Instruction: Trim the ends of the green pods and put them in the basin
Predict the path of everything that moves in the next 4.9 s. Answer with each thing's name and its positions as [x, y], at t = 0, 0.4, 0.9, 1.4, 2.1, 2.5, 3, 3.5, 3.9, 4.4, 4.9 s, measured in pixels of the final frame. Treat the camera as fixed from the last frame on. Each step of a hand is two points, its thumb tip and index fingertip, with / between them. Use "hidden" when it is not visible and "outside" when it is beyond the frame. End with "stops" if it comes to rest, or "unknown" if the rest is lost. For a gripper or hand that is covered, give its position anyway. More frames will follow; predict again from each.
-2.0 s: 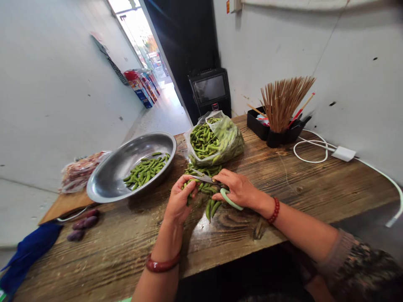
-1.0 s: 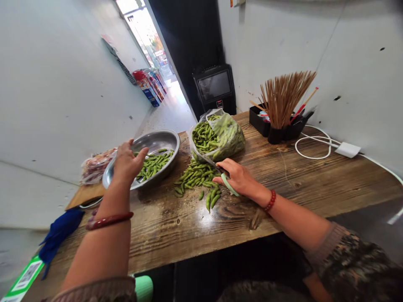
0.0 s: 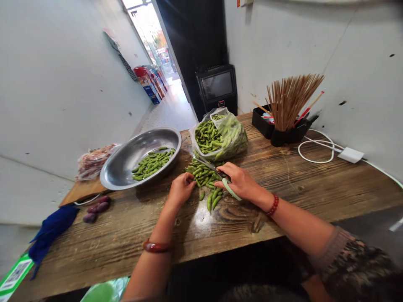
small bunch of green pods: [191, 180] [199, 177] [194, 176] [196, 178] [198, 181] [199, 183] [199, 186] [196, 176] [197, 177] [196, 181] [194, 181]
left hand: [197, 183]/[196, 181] [201, 175]/[199, 172] [196, 175]/[197, 172] [199, 177]/[198, 175] [204, 179]/[202, 178] [205, 181]/[203, 181] [204, 180]/[202, 180] [198, 178]/[197, 173] [199, 177]/[200, 174] [201, 179]/[201, 175] [204, 180]/[202, 179]
right hand: [216, 185]/[216, 172] [216, 184]/[216, 171] [215, 188]/[214, 175] [217, 195]/[213, 177] [216, 198]/[213, 179] [217, 195]/[214, 183] [217, 194]/[216, 184] [216, 187]/[216, 177] [216, 190]/[214, 175] [216, 196]/[211, 178] [216, 198]/[211, 178]

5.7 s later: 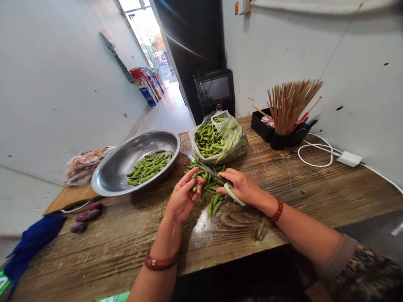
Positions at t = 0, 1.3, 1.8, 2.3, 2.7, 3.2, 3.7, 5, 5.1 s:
small bunch of green pods: [195, 181] [199, 183] [196, 187] [198, 188] [198, 188] [191, 183] [193, 183] [186, 182] [189, 182]
left hand: [199, 180]/[199, 170] [202, 180]/[207, 179] [205, 183]/[207, 183] [207, 184]/[209, 184] [208, 185]/[210, 186] [201, 181]/[198, 180] [199, 181]/[195, 181] [186, 177]/[187, 175] [187, 177]/[192, 176]
right hand: [218, 192]/[217, 179] [216, 194]/[214, 180] [217, 199]/[212, 182] [217, 201]/[212, 181] [218, 201]/[213, 183] [217, 195]/[214, 180] [217, 200]/[213, 181] [218, 187]/[218, 173] [218, 187]/[217, 173]

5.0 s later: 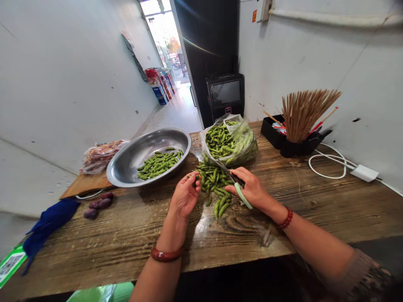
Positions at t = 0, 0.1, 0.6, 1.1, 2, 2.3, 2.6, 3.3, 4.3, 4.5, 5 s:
scissors with pale green handles: [233, 180] [234, 180] [233, 182] [233, 182] [232, 181] [236, 180] [232, 176] [224, 185] [226, 185] [227, 184] [223, 187]
small bunch of green pods: [196, 180] [198, 179] [190, 178] [187, 178] [199, 180] [206, 178] [205, 184] [203, 185] [201, 182] [195, 182] [199, 184]
left hand: [196, 174]/[197, 173] [197, 175]/[201, 174] [197, 176]/[199, 176] [191, 176]/[188, 176] [212, 178]/[210, 178] [210, 181]/[212, 177] [214, 184]/[210, 184] [213, 184]/[213, 181] [212, 183]/[209, 181] [202, 176]/[198, 177] [207, 178]/[203, 178]
right hand: [226, 187]/[227, 174] [226, 188]/[226, 174] [228, 189]/[227, 177] [226, 188]/[226, 175] [226, 189]/[225, 175] [227, 188]/[224, 172] [222, 184]/[219, 170] [221, 201]/[217, 180] [221, 196]/[220, 185] [221, 196]/[220, 178] [219, 201]/[217, 182]

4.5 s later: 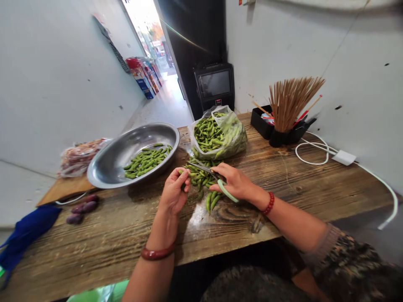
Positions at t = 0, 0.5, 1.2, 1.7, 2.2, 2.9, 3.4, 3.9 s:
small bunch of green pods: [183, 179] [187, 180] [188, 182] [185, 191] [178, 204] [169, 192] [187, 183] [188, 178]
left hand: [190, 172]/[187, 174] [195, 174]/[191, 174] [191, 170]/[190, 174] [199, 192]/[197, 193] [185, 196]/[185, 197] [172, 196]/[172, 188] [197, 184]/[193, 183] [200, 175]/[199, 176]
right hand: [211, 190]/[209, 173] [209, 196]/[206, 177] [209, 192]/[207, 180] [213, 182]/[212, 170] [212, 182]/[212, 170] [212, 184]/[211, 170] [212, 182]/[211, 169] [212, 188]/[210, 172]

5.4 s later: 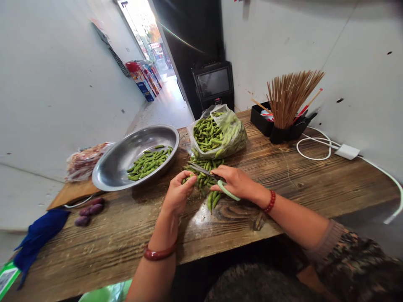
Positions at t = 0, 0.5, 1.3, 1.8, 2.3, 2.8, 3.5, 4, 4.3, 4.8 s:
left hand: [198, 178]/[195, 179] [195, 177]/[195, 173] [201, 178]/[202, 179] [192, 173]/[195, 171] [190, 174]/[190, 174] [199, 180]/[199, 179] [198, 178]/[198, 175] [201, 180]/[200, 177] [200, 179]/[199, 177] [191, 174]/[189, 175]

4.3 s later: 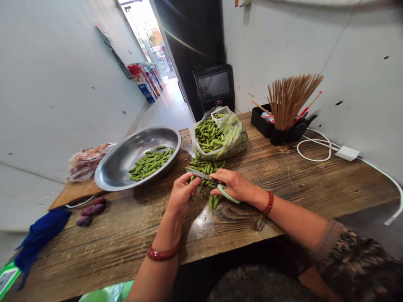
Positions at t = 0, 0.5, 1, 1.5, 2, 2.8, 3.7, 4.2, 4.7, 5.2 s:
small bunch of green pods: [191, 181] [185, 183] [189, 184] [183, 184] [177, 185] [173, 201] [178, 181] [184, 180] [188, 183] [189, 183]
left hand: [202, 179]/[200, 177] [193, 174]/[190, 175] [199, 175]/[196, 179] [188, 174]/[185, 175] [190, 179]/[186, 185] [179, 193]/[178, 196] [181, 185]/[181, 183] [191, 173]/[192, 175] [200, 181]/[199, 180] [202, 181]/[200, 180]
right hand: [212, 194]/[209, 181] [212, 193]/[210, 175] [211, 195]/[210, 177] [212, 188]/[211, 174] [213, 185]/[213, 172] [213, 186]/[212, 173] [213, 188]/[211, 175] [213, 188]/[211, 173] [213, 199]/[208, 179] [211, 201]/[207, 180]

